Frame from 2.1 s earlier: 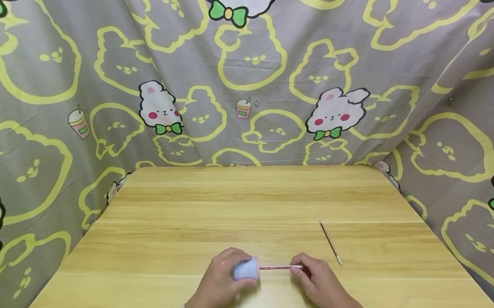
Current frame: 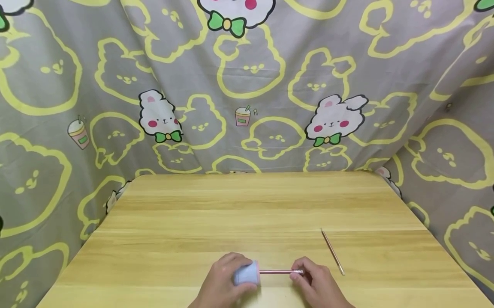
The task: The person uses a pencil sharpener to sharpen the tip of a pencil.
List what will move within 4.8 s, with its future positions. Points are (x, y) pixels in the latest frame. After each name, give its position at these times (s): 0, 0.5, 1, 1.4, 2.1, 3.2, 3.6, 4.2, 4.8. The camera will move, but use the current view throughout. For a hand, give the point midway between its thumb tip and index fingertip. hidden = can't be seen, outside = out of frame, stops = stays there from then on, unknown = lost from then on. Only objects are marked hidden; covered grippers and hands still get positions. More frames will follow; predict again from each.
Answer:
blue and pink pencil sharpener: (247, 274) (247, 264) (247, 264) (247, 264) (248, 261) (249, 252) stops
red striped pencil: (279, 271) (278, 262) (279, 262) (279, 262) (280, 259) (279, 249) stops
left hand: (255, 278) (255, 268) (254, 268) (254, 268) (255, 264) (256, 255) stops
right hand: (292, 276) (291, 267) (290, 267) (291, 267) (291, 261) (291, 252) stops

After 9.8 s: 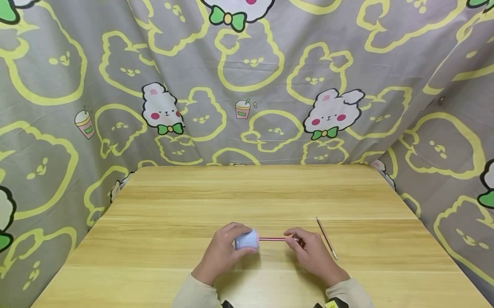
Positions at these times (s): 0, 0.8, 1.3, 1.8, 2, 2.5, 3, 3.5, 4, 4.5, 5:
red striped pencil: (277, 240) (278, 239) (278, 239) (279, 238) (278, 239) (279, 241) (280, 239) (290, 232) (301, 229) (308, 231) (308, 234)
left hand: (254, 244) (255, 245) (255, 245) (256, 245) (255, 245) (256, 245) (255, 244) (252, 238) (252, 236) (245, 236) (244, 237)
right hand: (286, 240) (288, 242) (289, 242) (287, 243) (286, 241) (283, 242) (288, 241) (297, 235) (307, 234) (314, 234) (318, 240)

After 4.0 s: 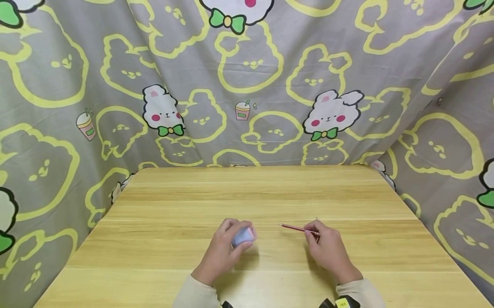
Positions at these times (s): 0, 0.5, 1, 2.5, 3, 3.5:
red striped pencil: (301, 229) (308, 231) (308, 234) (310, 237) stops
left hand: (252, 236) (246, 237) (244, 238) (239, 240) stops
right hand: (307, 234) (314, 235) (318, 241) (314, 248) stops

